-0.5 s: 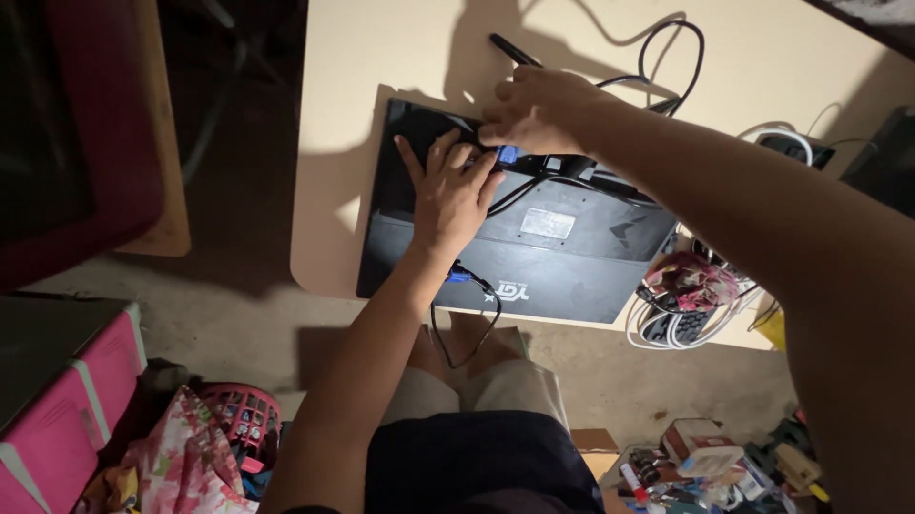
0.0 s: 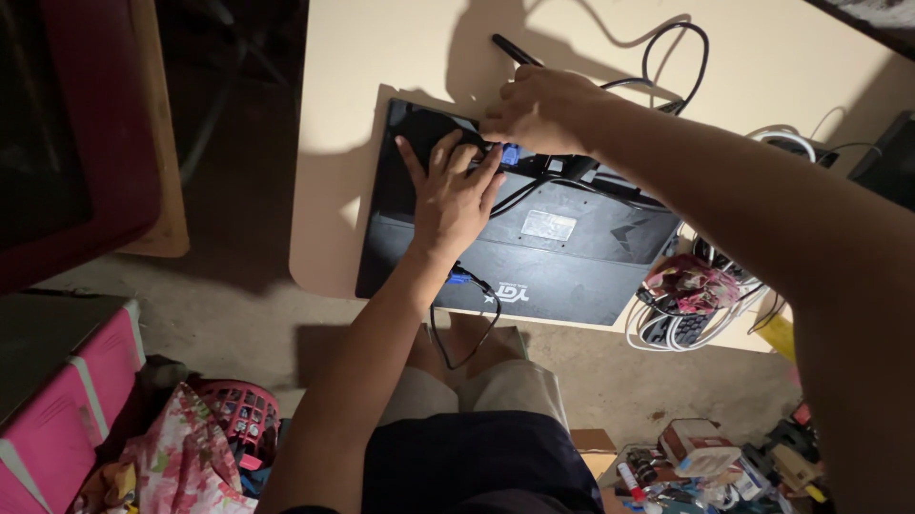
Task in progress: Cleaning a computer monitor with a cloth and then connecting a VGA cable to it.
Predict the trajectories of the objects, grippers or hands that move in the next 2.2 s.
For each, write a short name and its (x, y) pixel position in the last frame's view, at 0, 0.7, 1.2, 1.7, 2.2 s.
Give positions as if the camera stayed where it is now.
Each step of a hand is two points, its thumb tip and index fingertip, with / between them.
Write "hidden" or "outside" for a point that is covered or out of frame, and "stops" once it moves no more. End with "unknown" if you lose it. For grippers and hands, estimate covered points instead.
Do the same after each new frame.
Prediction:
black VGA cable with blue connectors: (509, 153) (506, 160) (505, 159) (493, 158) (489, 162)
left hand: (501, 177)/(496, 152) (500, 180)/(492, 152) (501, 145)/(498, 137) (502, 145)/(490, 132) (499, 140)/(487, 136)
right hand: (509, 137)/(501, 132) (501, 139)/(499, 133) (707, 162)/(701, 152) (609, 224)/(637, 196) (598, 225)/(626, 195)

